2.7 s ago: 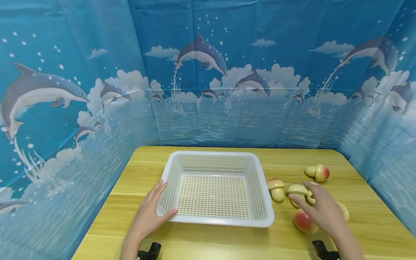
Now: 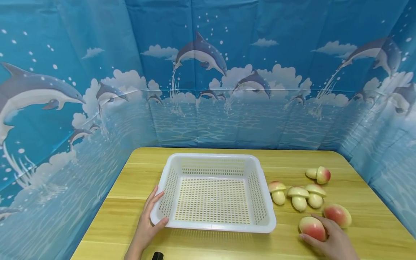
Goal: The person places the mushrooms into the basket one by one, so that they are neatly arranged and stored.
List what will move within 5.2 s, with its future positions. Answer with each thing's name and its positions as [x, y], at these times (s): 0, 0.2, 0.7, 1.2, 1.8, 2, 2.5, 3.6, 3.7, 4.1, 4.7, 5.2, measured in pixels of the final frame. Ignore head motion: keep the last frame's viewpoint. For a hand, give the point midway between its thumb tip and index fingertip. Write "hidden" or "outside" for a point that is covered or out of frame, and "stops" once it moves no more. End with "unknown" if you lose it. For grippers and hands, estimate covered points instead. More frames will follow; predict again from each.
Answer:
yellow toy mushroom with red cap: [312, 227] [312, 226] [313, 224] [313, 222] [310, 217] [309, 214] [305, 209] [281, 188] [278, 186] [270, 181] [263, 173] [257, 169]
right hand: [311, 226] [312, 226] [313, 224] [313, 222] [310, 216] [309, 213] [306, 208] [284, 187] [281, 186] [272, 182] [265, 175] [259, 171]

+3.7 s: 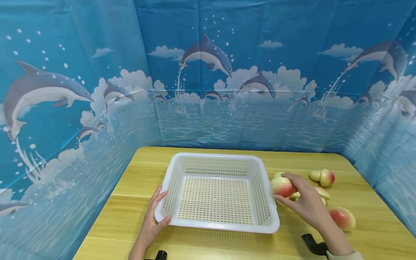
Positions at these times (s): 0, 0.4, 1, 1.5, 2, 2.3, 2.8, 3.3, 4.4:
yellow toy mushroom with red cap: [282, 187] [274, 181] [266, 174] [261, 169] [249, 168] [242, 167] [231, 163] [218, 163] [205, 164]
right hand: [285, 187] [276, 182] [269, 176] [263, 171] [251, 170] [243, 169] [233, 165] [220, 166] [208, 167]

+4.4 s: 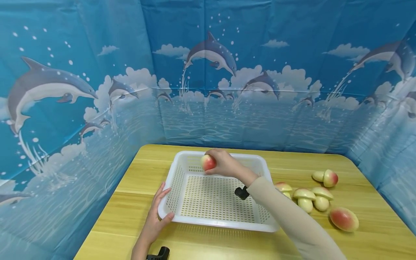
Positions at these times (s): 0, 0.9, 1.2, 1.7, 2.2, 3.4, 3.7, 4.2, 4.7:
yellow toy mushroom with red cap: [209, 162] [201, 174] [200, 178] [201, 180] [200, 181] [200, 181] [200, 181] [204, 180] [204, 180]
right hand: [211, 165] [204, 178] [204, 181] [205, 184] [205, 185] [205, 184] [204, 183] [207, 179] [212, 171]

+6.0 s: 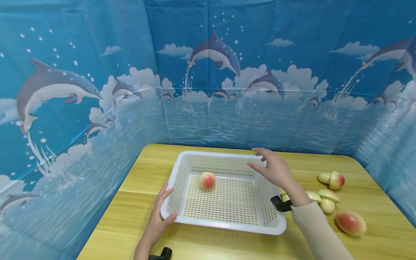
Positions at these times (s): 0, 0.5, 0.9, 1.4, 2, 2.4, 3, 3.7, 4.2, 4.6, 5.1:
right hand: [256, 157] [278, 158] [285, 163] [288, 172] [285, 183] [285, 185] [285, 187] stops

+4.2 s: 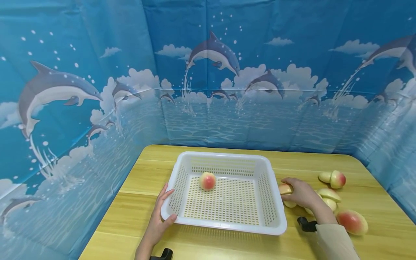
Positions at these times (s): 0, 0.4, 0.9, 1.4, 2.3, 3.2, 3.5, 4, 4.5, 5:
yellow toy mushroom with pink-tinged cap: [287, 194] [287, 194] [287, 194] [288, 190] [290, 185] [291, 174] [289, 171] [284, 166] [277, 162] [266, 160]
right hand: [286, 190] [285, 189] [285, 189] [286, 184] [289, 177] [291, 166] [289, 163] [283, 160] [275, 157] [263, 156]

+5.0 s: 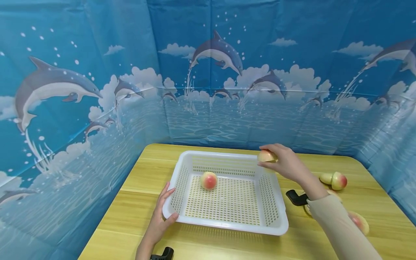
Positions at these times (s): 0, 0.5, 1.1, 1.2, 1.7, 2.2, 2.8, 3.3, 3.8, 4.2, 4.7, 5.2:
yellow toy mushroom with pink-tinged cap: [268, 160] [259, 160] [247, 161] [246, 162] [240, 165] [236, 170] [232, 177] [231, 181] stops
right hand: [265, 156] [256, 157] [245, 159] [244, 160] [238, 163] [234, 168] [230, 175] [229, 180] stops

